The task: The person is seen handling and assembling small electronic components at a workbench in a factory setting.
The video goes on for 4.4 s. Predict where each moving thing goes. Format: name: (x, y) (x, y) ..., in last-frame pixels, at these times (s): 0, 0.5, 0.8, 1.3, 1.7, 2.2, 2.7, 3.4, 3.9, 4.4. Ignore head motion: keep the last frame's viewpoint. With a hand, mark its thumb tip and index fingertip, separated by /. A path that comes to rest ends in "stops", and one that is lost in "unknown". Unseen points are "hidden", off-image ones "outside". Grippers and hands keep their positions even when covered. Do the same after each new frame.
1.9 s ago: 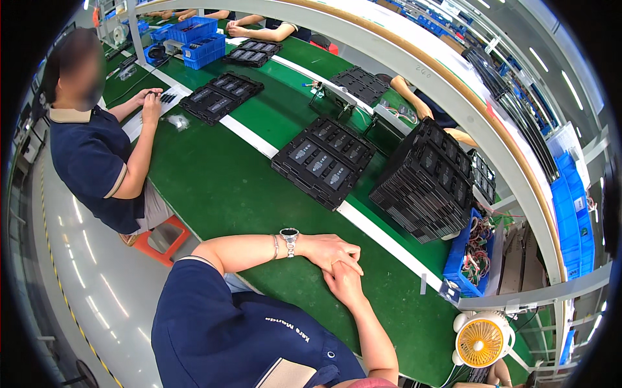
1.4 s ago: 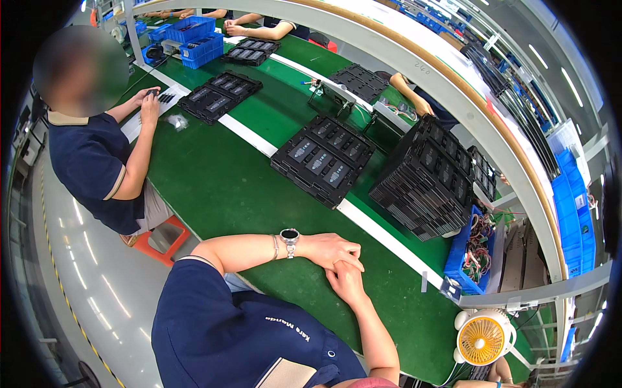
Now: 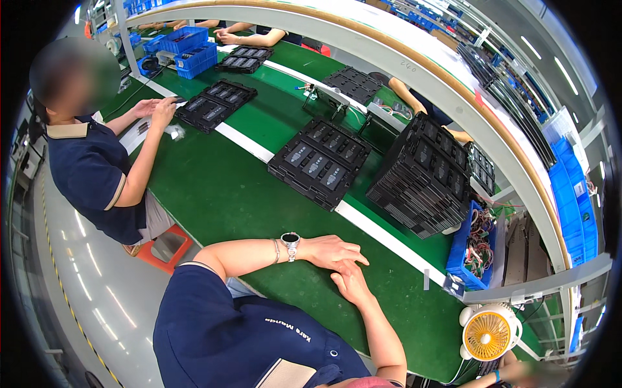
left hand: (348, 276)/(363, 264) (357, 268)/(355, 266) (364, 262)/(352, 269) (366, 256)/(362, 265) (357, 271)/(364, 269) (355, 275)/(368, 272) (350, 275)/(372, 266) (344, 282)/(368, 274) stops
right hand: (326, 277)/(329, 263) (322, 275)/(324, 258) (323, 274)/(320, 259) (373, 259)/(339, 263) (361, 264)/(339, 255) (354, 270)/(339, 279) (354, 267)/(339, 253) (346, 277)/(337, 274) (347, 277)/(331, 267) (348, 276)/(328, 258)

